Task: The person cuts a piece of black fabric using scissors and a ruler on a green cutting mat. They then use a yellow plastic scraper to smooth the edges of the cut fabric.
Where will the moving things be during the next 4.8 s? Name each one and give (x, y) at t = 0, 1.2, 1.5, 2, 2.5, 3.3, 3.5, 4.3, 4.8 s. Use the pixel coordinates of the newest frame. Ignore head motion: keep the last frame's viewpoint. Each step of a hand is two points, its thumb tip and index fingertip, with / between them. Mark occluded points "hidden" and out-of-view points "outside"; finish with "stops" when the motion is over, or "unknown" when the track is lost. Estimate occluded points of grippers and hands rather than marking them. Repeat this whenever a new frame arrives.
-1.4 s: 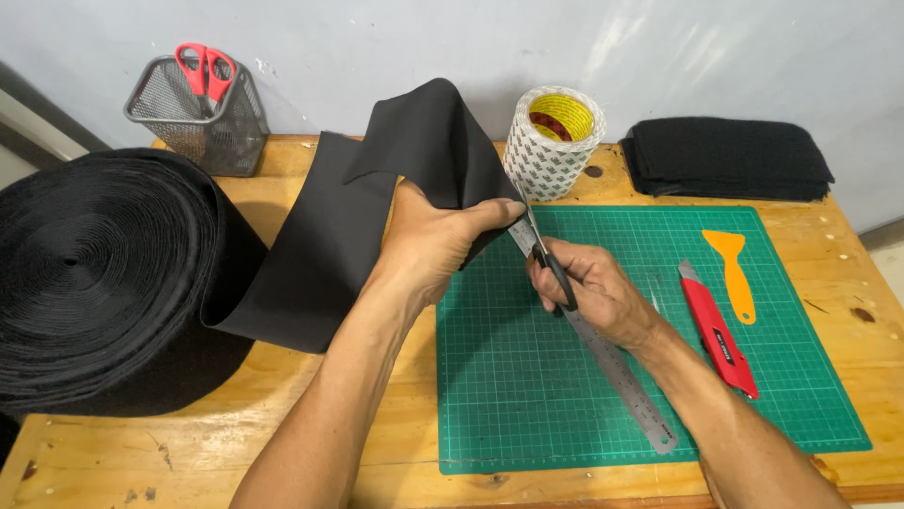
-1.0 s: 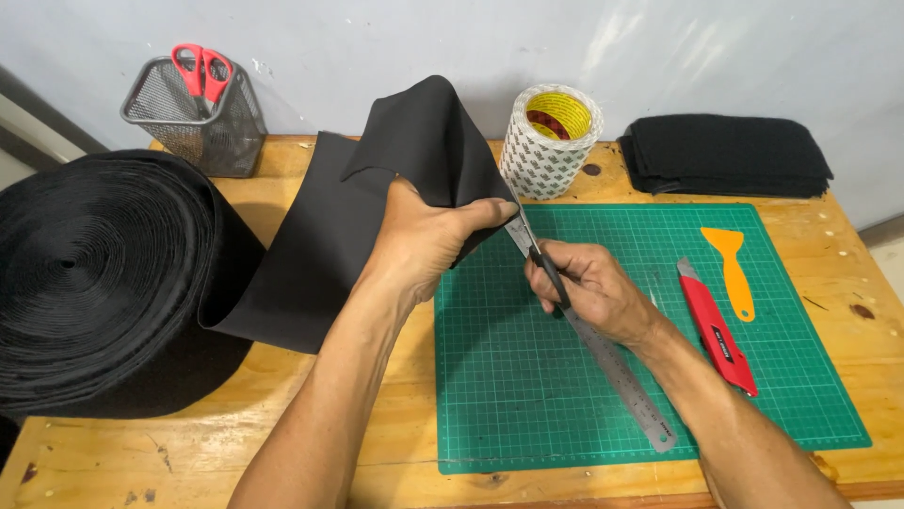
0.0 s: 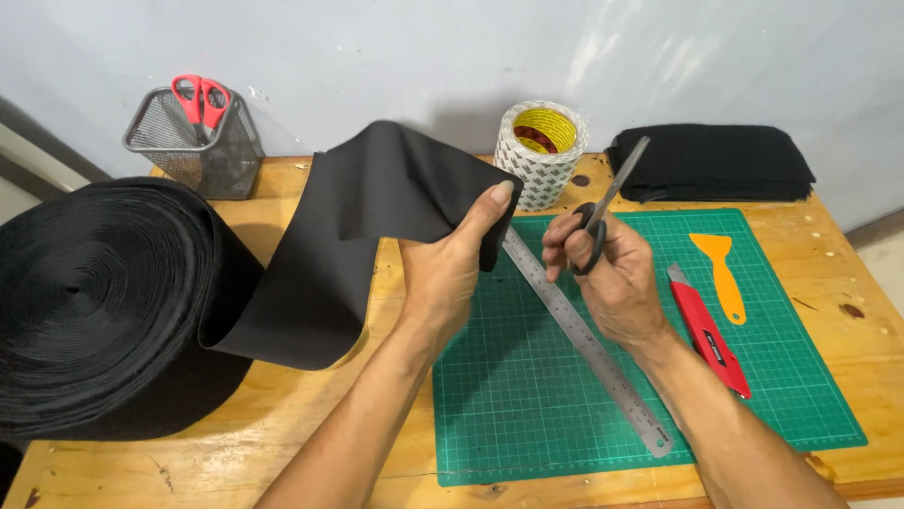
black fabric piece: (417, 184) (513, 225) (483, 208) (491, 295) (463, 290) (455, 296) (452, 297) (461, 306) (464, 299)
black-handled scissors: (600, 212) (604, 207) (601, 205) (551, 245) (529, 253) (526, 265) (524, 266) (544, 244) (542, 249)
left hand: (516, 201)/(477, 180) (506, 204)/(486, 195) (497, 210)/(344, 162) (528, 252)/(532, 247) (502, 234)/(508, 227) (490, 232)/(491, 240) (488, 237)/(489, 245) (502, 253)/(499, 241) (496, 239)/(498, 242)
right hand: (572, 229)/(553, 238) (575, 238)/(608, 214) (575, 242)/(603, 212) (534, 282)/(550, 247) (522, 270)/(517, 285) (518, 284)/(513, 297) (513, 290)/(514, 302) (523, 270)/(530, 261) (527, 263)/(534, 261)

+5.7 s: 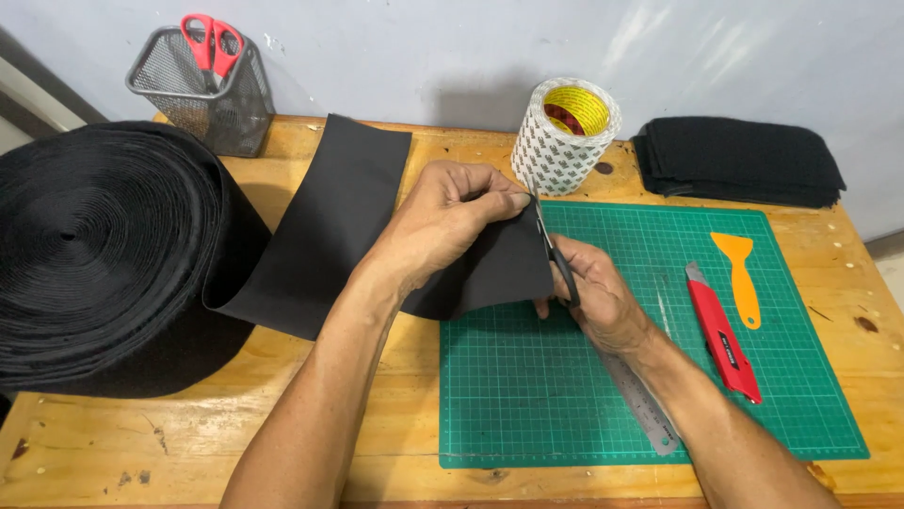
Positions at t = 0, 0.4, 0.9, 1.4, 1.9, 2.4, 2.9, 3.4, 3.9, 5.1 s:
right hand: (539, 268)/(530, 277) (537, 266)/(533, 282) (534, 267)/(531, 286) (535, 267)/(533, 287) (532, 271)/(529, 289) (537, 266)/(532, 288) (536, 268)/(539, 295) (539, 268)/(540, 296) stops

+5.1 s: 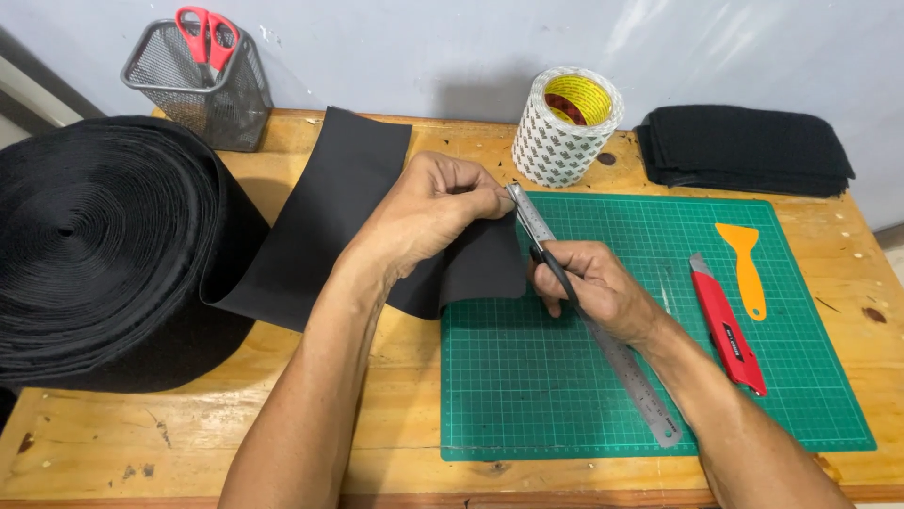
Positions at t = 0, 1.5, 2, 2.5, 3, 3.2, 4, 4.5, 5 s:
black fabric piece: (459, 270) (487, 267) (501, 270) (492, 264) (499, 266) (500, 267) (511, 280) (495, 297) (503, 263)
black-handled scissors: (540, 247) (586, 233) (608, 222) (645, 195) (646, 228) (637, 236) (661, 250) stops
left hand: (503, 202)/(515, 212) (537, 206)/(544, 197) (527, 147)/(541, 172) (545, 203)/(534, 184) (537, 171)/(535, 162) (518, 154)/(525, 157) (537, 170)/(548, 158) (544, 181)/(551, 182) (552, 280)/(536, 248)
right hand: (532, 266)/(542, 295) (550, 249)/(570, 228) (562, 255)/(590, 215) (587, 221)/(595, 240) (613, 260)/(630, 248) (635, 268)/(647, 238) (638, 205)/(602, 223) (577, 236)/(566, 235) (612, 208)/(604, 199)

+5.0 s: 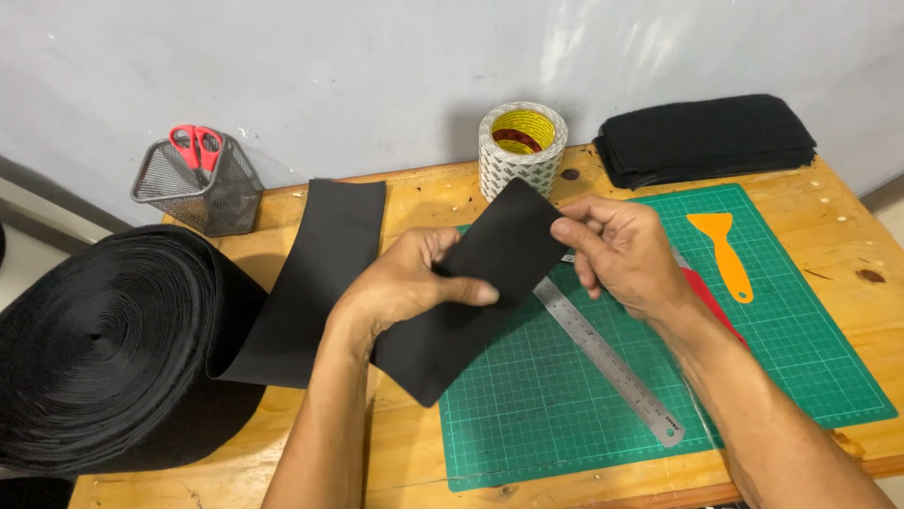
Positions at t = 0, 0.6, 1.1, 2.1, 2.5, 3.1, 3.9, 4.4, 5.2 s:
black fabric piece: (469, 294) (475, 219) (457, 219) (452, 223) (475, 325) (483, 332) (477, 337) (483, 333) (474, 334)
yellow plastic scraper: (722, 250) (722, 250) (722, 250) (722, 250) (722, 250) (718, 235) (622, 279) (550, 312) (486, 328)
steel ruler: (582, 334) (582, 334) (582, 334) (582, 334) (582, 334) (582, 334) (557, 310) (566, 293) (566, 293)
left hand: (511, 303)/(495, 276) (423, 187)/(347, 169) (311, 155)/(369, 150) (392, 171)/(382, 175) (418, 277)/(416, 220) (446, 311)/(421, 274) (440, 320)/(414, 277) stops
right hand: (558, 226)/(552, 219) (541, 250)/(550, 188) (547, 261)/(548, 226) (547, 254)/(551, 239) (612, 233)/(604, 231) (739, 259)/(739, 232) (571, 363)/(584, 329) (580, 339)/(557, 317) (537, 328)/(537, 339)

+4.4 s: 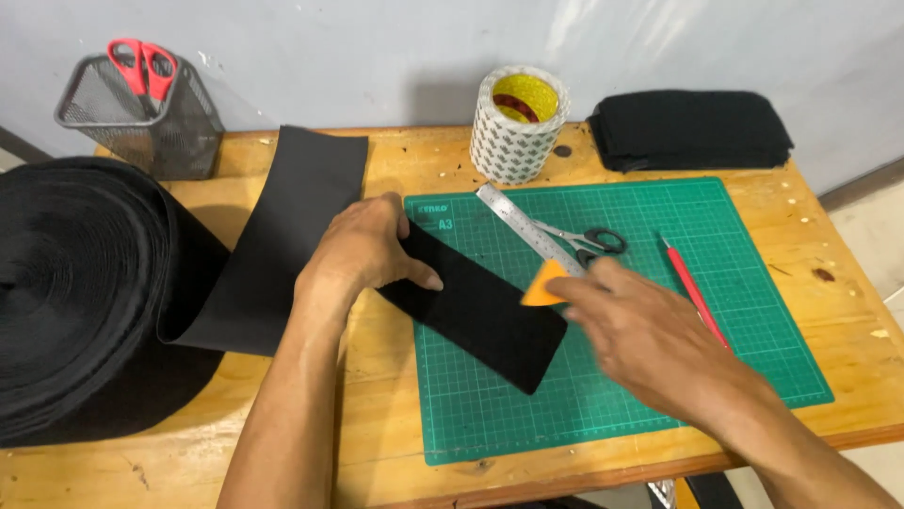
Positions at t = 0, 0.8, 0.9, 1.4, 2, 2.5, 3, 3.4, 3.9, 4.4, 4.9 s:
yellow plastic scraper: (551, 287) (463, 300) (431, 296) (481, 324) (546, 373) (490, 335) (444, 271) (515, 311) (430, 299) (536, 361) (480, 352)
right hand: (573, 316)/(550, 293) (533, 302)/(530, 313) (489, 293)/(482, 306) (548, 334)/(552, 357) (597, 390)/(588, 412) (535, 355)/(527, 369) (491, 266)/(473, 269) (577, 321)/(550, 330) (490, 298)/(477, 309) (610, 368)/(577, 379) (521, 369)/(525, 388)

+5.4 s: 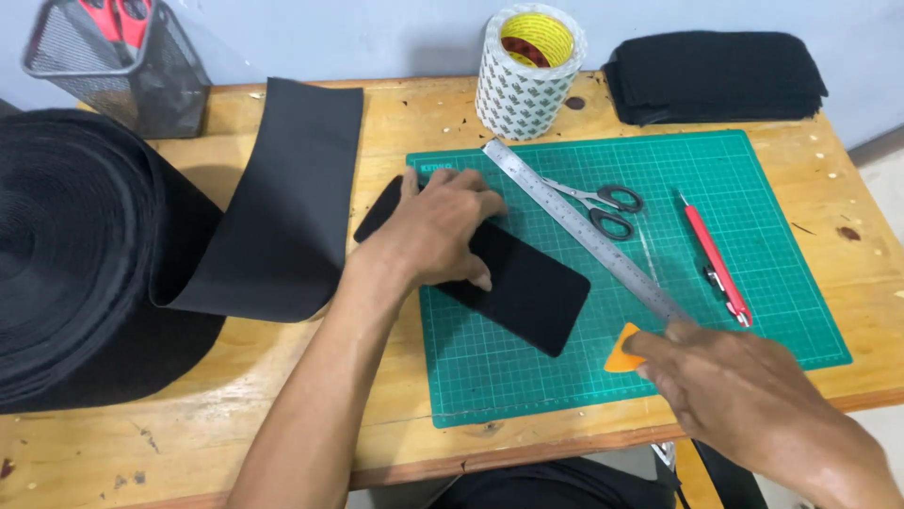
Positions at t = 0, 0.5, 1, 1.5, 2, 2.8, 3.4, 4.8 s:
black fabric piece: (477, 266) (465, 286) (481, 245) (521, 223) (520, 279) (498, 271) (492, 273) (483, 262)
yellow plastic scraper: (629, 352) (637, 288) (650, 268) (603, 239) (563, 244) (525, 221) (522, 270) (519, 310)
left hand: (487, 290)/(502, 211) (477, 299)/(464, 254) (516, 205)/(534, 172) (492, 154)/(457, 115) (461, 234)/(445, 176) (437, 235)/(463, 166) (438, 233)/(448, 211) (429, 229)/(453, 212)
right hand: (654, 372)/(643, 366) (625, 304)/(622, 264) (621, 287)/(639, 302) (565, 294)/(599, 279) (559, 275)/(563, 263) (521, 244)/(512, 211) (553, 275)/(559, 289) (556, 316)/(558, 340)

